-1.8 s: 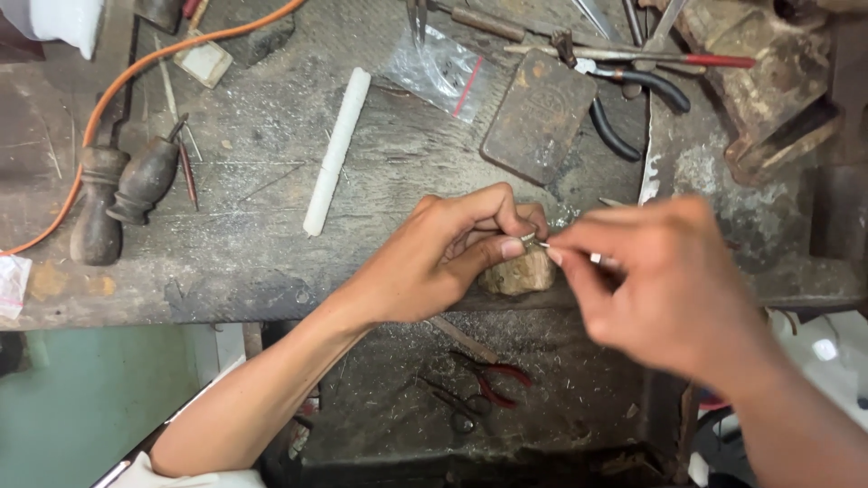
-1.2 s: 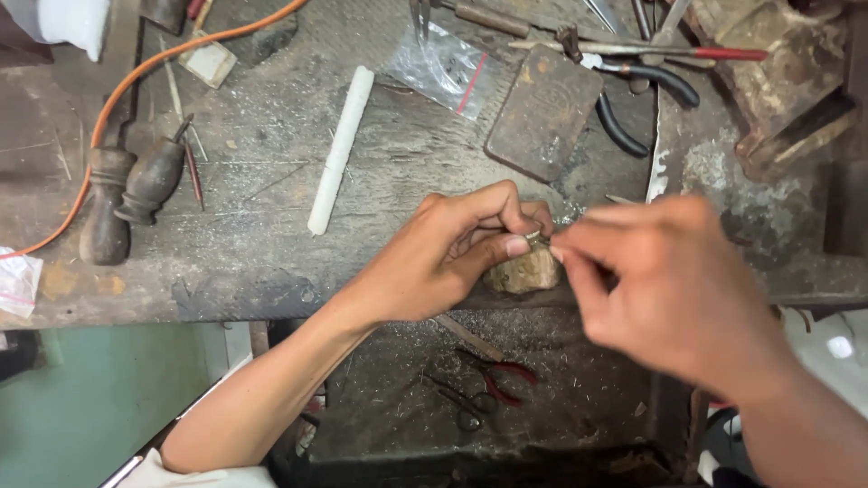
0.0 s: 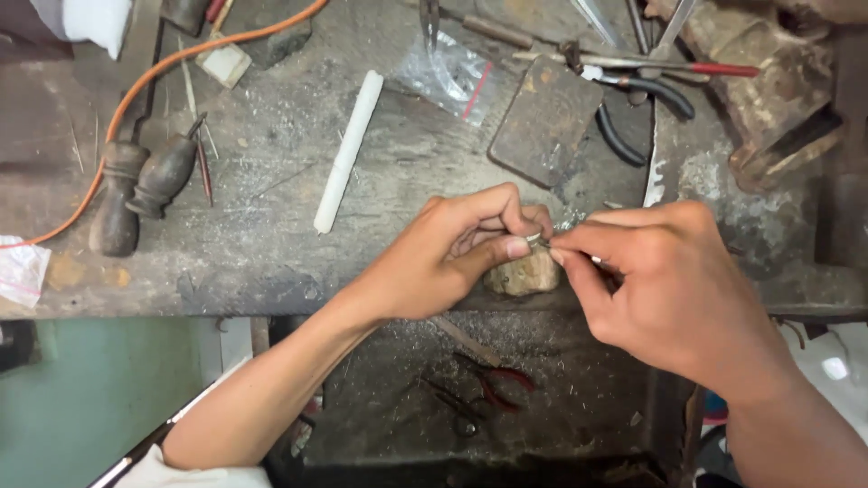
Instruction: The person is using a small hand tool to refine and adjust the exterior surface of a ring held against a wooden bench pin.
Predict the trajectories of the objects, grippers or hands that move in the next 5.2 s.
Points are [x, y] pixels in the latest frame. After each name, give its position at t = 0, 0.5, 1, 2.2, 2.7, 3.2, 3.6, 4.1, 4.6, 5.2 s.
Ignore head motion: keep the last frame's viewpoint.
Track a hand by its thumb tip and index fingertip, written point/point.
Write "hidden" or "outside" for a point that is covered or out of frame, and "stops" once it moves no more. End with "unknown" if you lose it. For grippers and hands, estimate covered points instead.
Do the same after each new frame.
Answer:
small steel hand tool with dark wooden handle: [597, 262] [628, 279] [610, 283] [601, 273] [603, 261] [596, 271] [597, 280] [596, 283] [599, 281] [602, 276]
left hand: [528, 245]/[508, 250] [521, 237]/[533, 238] [531, 246]/[551, 225] [526, 240]/[516, 247] [524, 245]/[507, 248] [525, 247]/[513, 250] [524, 246]/[514, 249] [526, 249]/[513, 252] stops
right hand: [561, 256]/[552, 247] [591, 263]/[587, 251] [572, 273]/[561, 243] [568, 256]/[552, 242] [568, 255]/[559, 254] stops

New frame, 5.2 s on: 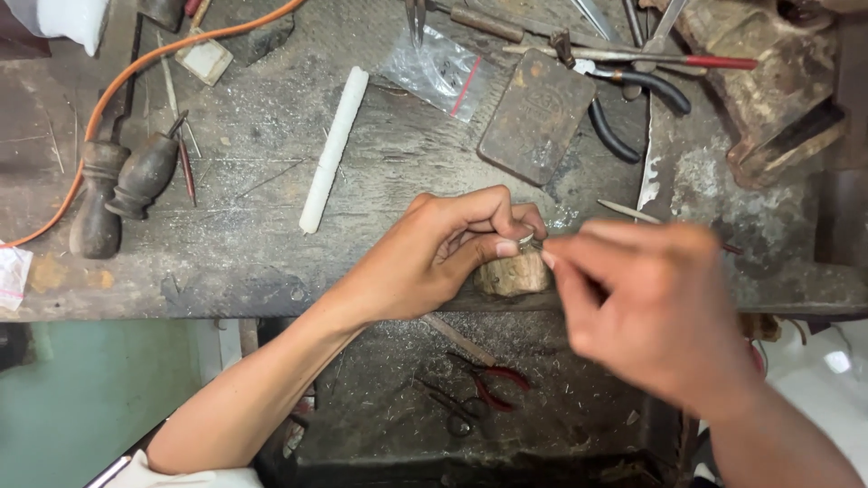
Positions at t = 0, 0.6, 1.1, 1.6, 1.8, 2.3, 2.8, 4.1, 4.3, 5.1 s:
small steel hand tool with dark wooden handle: [591, 278] [592, 281] [590, 282] [588, 279] [589, 270] [595, 262] [596, 258] [590, 272] [591, 282] [588, 284]
right hand: [557, 253]/[547, 261] [558, 269]/[541, 242] [555, 258]/[540, 247] stops

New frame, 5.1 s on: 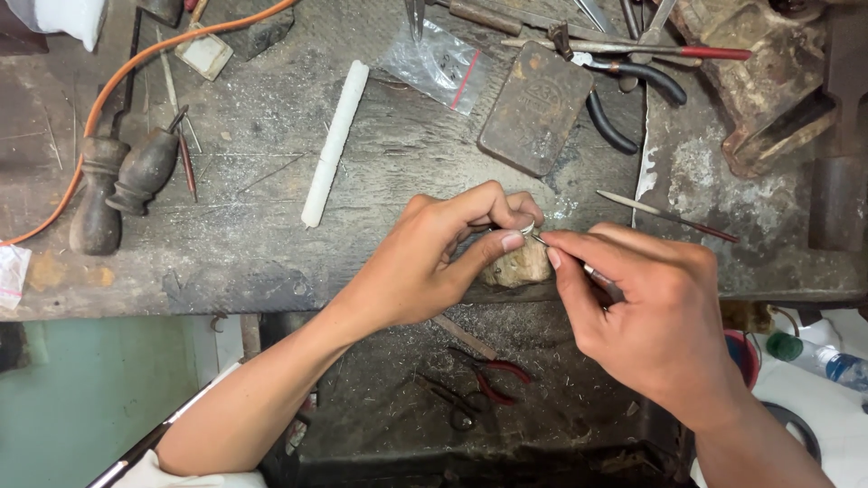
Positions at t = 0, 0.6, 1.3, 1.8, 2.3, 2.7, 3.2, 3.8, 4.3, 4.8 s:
small steel hand tool with dark wooden handle: [589, 270] [588, 267] [592, 252] [592, 245] [587, 251] [588, 257] [588, 266] [588, 270] stops

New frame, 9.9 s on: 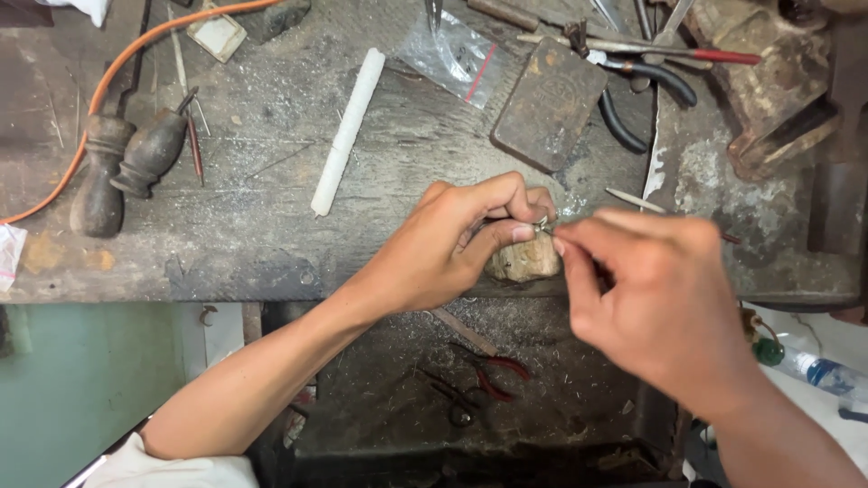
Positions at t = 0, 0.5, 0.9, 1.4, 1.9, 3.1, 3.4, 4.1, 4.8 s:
left hand: [528, 233]/[523, 232] [530, 229]/[520, 231] [530, 232]/[520, 233] [531, 230]/[518, 230] [532, 232]/[520, 236] [534, 235]/[543, 216] [528, 234]/[510, 239] stops

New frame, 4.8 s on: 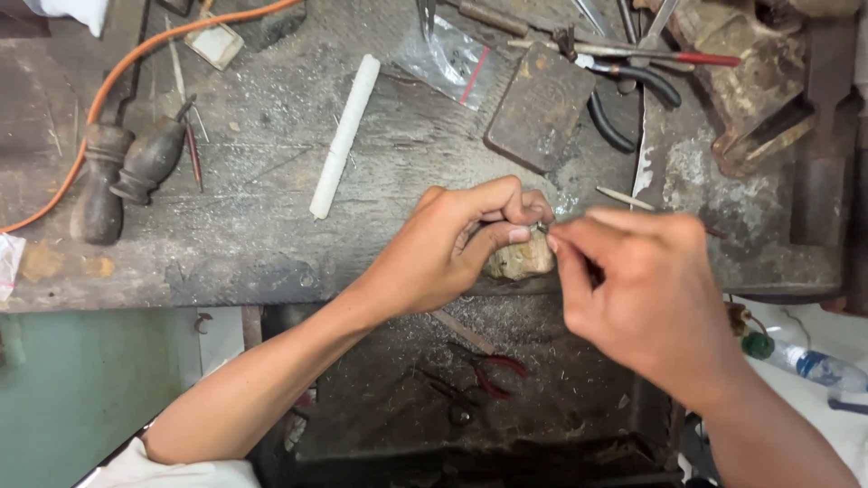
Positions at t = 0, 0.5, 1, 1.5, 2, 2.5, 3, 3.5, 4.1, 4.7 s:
small steel hand tool with dark wooden handle: [589, 263] [589, 261] [594, 237] [594, 257] [594, 260] [594, 259] [592, 252] [591, 244] [598, 237] [593, 248]
right hand: [558, 239]/[559, 254] [562, 242]/[548, 241] [559, 234]/[541, 244] [563, 241]/[545, 230] [561, 239]/[546, 233] stops

